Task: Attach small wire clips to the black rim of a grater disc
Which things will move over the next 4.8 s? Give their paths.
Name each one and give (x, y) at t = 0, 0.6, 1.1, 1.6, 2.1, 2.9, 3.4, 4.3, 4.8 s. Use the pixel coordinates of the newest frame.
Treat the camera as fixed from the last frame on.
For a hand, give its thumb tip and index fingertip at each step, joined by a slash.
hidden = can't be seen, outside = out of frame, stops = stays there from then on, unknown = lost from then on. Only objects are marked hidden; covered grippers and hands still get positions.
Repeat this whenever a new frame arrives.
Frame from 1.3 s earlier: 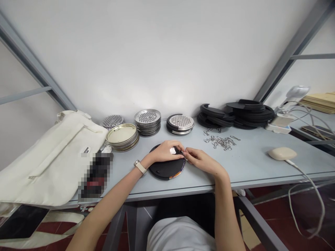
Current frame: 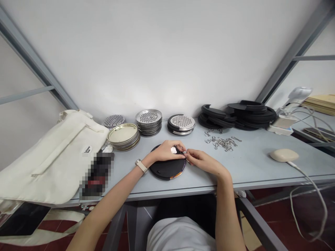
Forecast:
right hand: (185, 154)/(192, 162) (186, 159)/(190, 163) (185, 161)/(187, 163) (186, 160)/(190, 163) (186, 155)/(190, 163) stops

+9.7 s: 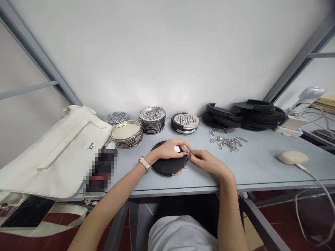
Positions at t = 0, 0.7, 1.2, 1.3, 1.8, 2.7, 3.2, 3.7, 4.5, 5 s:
left hand: (185, 154)/(190, 151) (184, 152)/(184, 149) (183, 154)/(183, 151) (184, 154)/(183, 151) (185, 155)/(183, 150) stops
right hand: (190, 156)/(198, 162) (187, 152)/(191, 160) (187, 153)/(191, 160) (187, 153)/(191, 160) (187, 152)/(191, 161) (187, 152)/(191, 161) (188, 152)/(192, 160) (187, 152)/(192, 160) (187, 151)/(190, 161) (188, 151)/(189, 159)

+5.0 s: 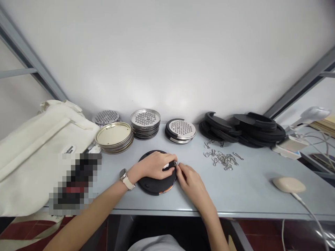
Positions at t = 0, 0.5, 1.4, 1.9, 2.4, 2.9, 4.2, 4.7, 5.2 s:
black-rimmed grater disc: (157, 173) (157, 172) (157, 175) (165, 187) (164, 186) stops
small metal wire clip: (176, 164) (176, 164) (176, 165) (185, 173) (183, 168) (183, 169) stops
left hand: (174, 169)/(176, 164) (172, 167)/(174, 164) (172, 169)/(177, 161) (181, 177)/(189, 154) (180, 177)/(184, 166) (181, 176)/(183, 169) (182, 176)/(185, 169) (181, 178)/(183, 172) (180, 177)/(182, 171)
right hand: (178, 168)/(179, 176) (178, 168)/(179, 176) (180, 171)/(184, 178) (187, 176)/(192, 185) (185, 171)/(188, 183) (186, 172)/(190, 182) (186, 173)/(186, 182) (185, 175)/(186, 184) (185, 175)/(186, 185)

